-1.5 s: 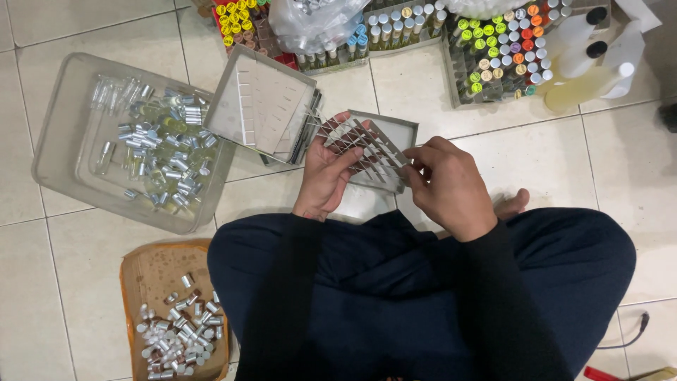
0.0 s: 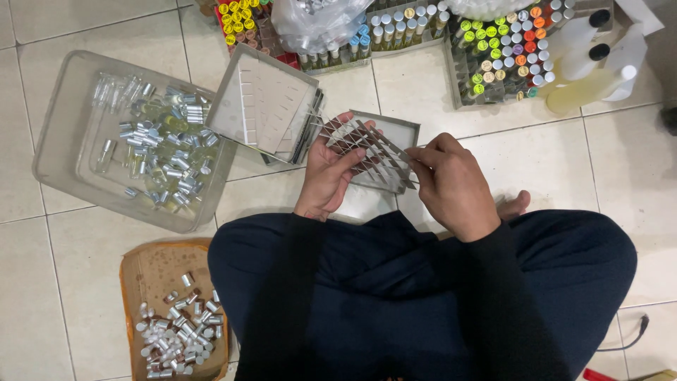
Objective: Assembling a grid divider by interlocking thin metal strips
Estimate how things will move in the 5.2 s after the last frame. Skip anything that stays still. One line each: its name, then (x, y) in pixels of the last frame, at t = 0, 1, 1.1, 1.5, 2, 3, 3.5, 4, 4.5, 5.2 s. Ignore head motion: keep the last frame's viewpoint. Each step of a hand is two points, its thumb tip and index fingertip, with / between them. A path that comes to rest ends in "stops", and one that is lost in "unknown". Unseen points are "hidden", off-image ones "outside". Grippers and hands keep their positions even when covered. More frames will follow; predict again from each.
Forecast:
gray interlocking grid divider: (366, 149) (365, 149) (365, 150) (366, 149) (367, 149) (365, 146) (363, 145) (357, 142) stops
left hand: (364, 153)/(350, 116) (363, 151)/(349, 115) (364, 152)/(350, 115) (363, 151)/(349, 115) (361, 148)/(346, 113) (356, 144)/(339, 113) (355, 142)/(338, 114) (351, 140)/(336, 116) (352, 138)/(337, 120) (350, 138)/(336, 110)
right hand: (417, 162)/(408, 152) (412, 157)/(407, 149) (412, 158)/(407, 150) (411, 160)/(405, 149) (405, 162)/(408, 148) (429, 173)/(424, 166) (426, 171)/(419, 165) (421, 165)/(419, 163) (424, 159)/(418, 156) (421, 150)/(419, 159)

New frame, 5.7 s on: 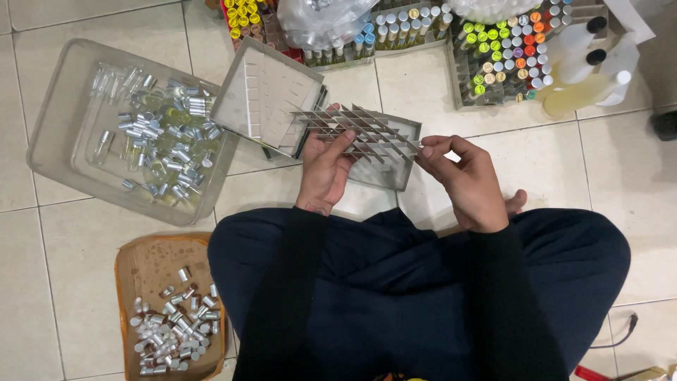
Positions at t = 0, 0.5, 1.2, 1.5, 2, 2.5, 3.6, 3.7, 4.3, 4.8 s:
gray interlocking grid divider: (360, 133) (360, 132) (364, 132) (365, 134) (368, 138) (371, 144) stops
left hand: (354, 134)/(340, 107) (353, 133)/(340, 111) (354, 135)/(341, 106) (356, 138)/(341, 106) (358, 139)/(343, 105) (369, 146)/(356, 106) (378, 153)/(365, 109) stops
right hand: (425, 147)/(424, 156) (424, 147)/(424, 152) (423, 146)/(424, 144) (421, 152)/(426, 139) (422, 154)/(422, 139) (407, 156)/(405, 134) (399, 147)/(409, 146) (405, 144)/(410, 144) stops

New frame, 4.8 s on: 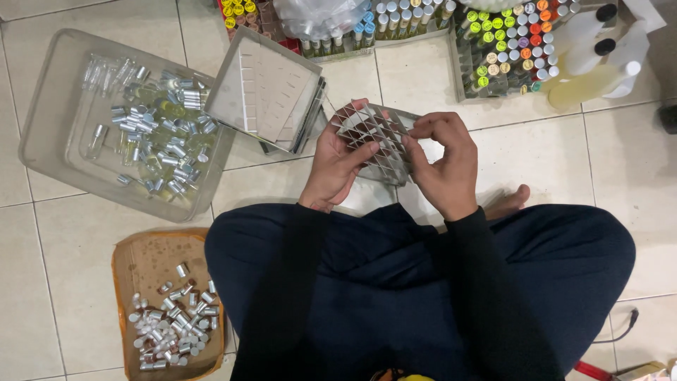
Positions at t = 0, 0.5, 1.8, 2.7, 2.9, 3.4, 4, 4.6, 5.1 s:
gray interlocking grid divider: (374, 140) (373, 140) (380, 155) (382, 157) (382, 156) (380, 152) (383, 154) (380, 150) (375, 145)
left hand: (379, 146)/(363, 100) (380, 148)/(366, 102) (380, 155)/(374, 114) (380, 147)/(373, 127) (376, 146)/(370, 128) (369, 144)/(359, 118) (372, 142)/(360, 122) (372, 138)/(350, 126) (364, 131)/(340, 123)
right hand: (408, 136)/(413, 135) (396, 139)/(415, 136) (398, 155)/(397, 134) (396, 154)/(399, 136) (398, 151)/(401, 134) (394, 151)/(396, 134) (393, 151)/(392, 139) (390, 149)/(388, 137) (387, 141)/(385, 130)

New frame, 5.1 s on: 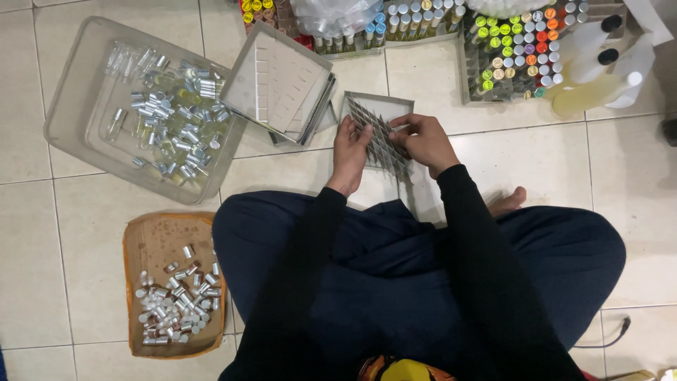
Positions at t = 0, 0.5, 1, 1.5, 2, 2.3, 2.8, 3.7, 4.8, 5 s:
gray interlocking grid divider: (380, 141) (380, 139) (376, 126) (376, 125) (384, 140) (388, 148) (383, 151) (378, 161) stops
shallow gray square box: (378, 130) (378, 130) (378, 130) (378, 130) (383, 157) (381, 166) (367, 168) (354, 161) (358, 155) (357, 155)
left hand: (370, 126)/(348, 118) (379, 132)/(352, 110) (381, 121)/(346, 91) (379, 119)/(345, 87) (385, 135)/(358, 104) (388, 145)/(366, 110) (365, 142)/(363, 120) (355, 126)/(360, 110) (356, 124)/(360, 121) (359, 126)/(364, 119)
right hand: (392, 137)/(391, 126) (390, 138)/(390, 126) (381, 135)/(379, 120) (381, 130)/(380, 116) (386, 137)/(383, 106) (372, 122)/(384, 116) (374, 132)/(385, 123) (371, 140)/(381, 135) (363, 142)/(382, 138) (362, 143)/(381, 140)

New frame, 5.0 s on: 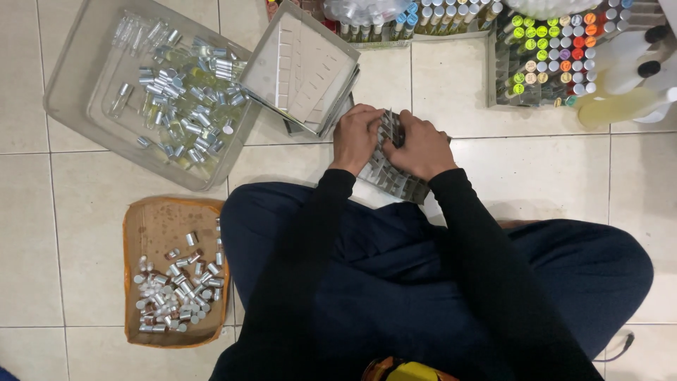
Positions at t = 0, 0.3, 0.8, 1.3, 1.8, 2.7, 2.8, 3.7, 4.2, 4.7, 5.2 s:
gray interlocking grid divider: (396, 158) (397, 158) (400, 156) (405, 149) (414, 148) (414, 148) (414, 148) (420, 153) (418, 152) (417, 153) (412, 150)
shallow gray square box: (400, 158) (400, 158) (403, 155) (407, 150) (414, 148) (415, 148) (415, 148) (421, 152) (419, 152) (418, 152) (414, 151)
left hand: (378, 122)/(384, 115) (378, 121)/(385, 111) (384, 129)/(384, 109) (390, 144)/(383, 112) (403, 149)/(387, 106) (422, 167)/(432, 138) (423, 169)/(432, 139) (429, 151)/(433, 132) (428, 158)/(429, 135) (427, 156)/(429, 135) (414, 173)/(424, 131)
right hand: (382, 140)/(401, 138) (383, 142)/(399, 138) (382, 138)/(401, 130) (412, 132)/(417, 126) (451, 141)/(447, 114) (451, 145)/(446, 138) (452, 143)/(446, 136) (448, 138)/(440, 138) (453, 137)/(446, 140) (452, 145)/(442, 146) (444, 142)/(441, 145)

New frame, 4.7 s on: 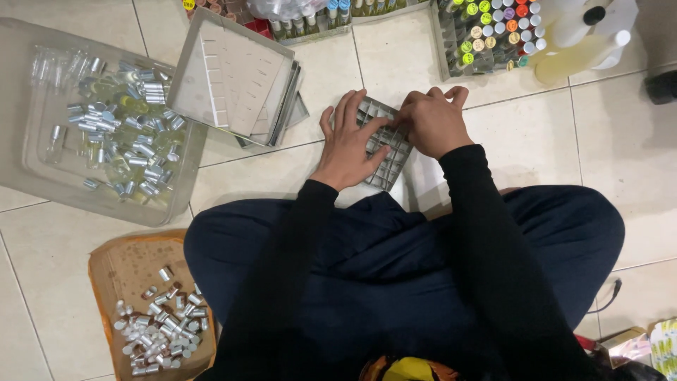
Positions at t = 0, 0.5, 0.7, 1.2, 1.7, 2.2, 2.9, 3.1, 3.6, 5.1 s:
gray interlocking grid divider: (379, 143) (373, 142) (374, 142) (370, 144) (373, 141) (373, 136) (373, 133) (372, 133) (374, 136) (371, 129)
shallow gray square box: (378, 144) (372, 143) (372, 143) (369, 145) (372, 142) (373, 137) (373, 134) (372, 134) (374, 137) (371, 130)
left hand: (388, 146)/(386, 124) (378, 165)/(380, 121) (372, 175)/(371, 123) (373, 176)/(378, 146) (390, 189)/(381, 168) (375, 180)/(379, 173) (367, 178)/(366, 180) (366, 180)/(363, 182) (362, 186)/(358, 182) (348, 173)/(357, 165)
right hand: (413, 129)/(403, 131) (404, 126)/(402, 130) (403, 128)/(401, 127) (407, 142)/(406, 152) (417, 129)/(415, 129) (416, 133)/(414, 137) (415, 138)/(417, 143) (414, 139)/(416, 142) (408, 143)/(409, 143) (388, 162)/(389, 165)

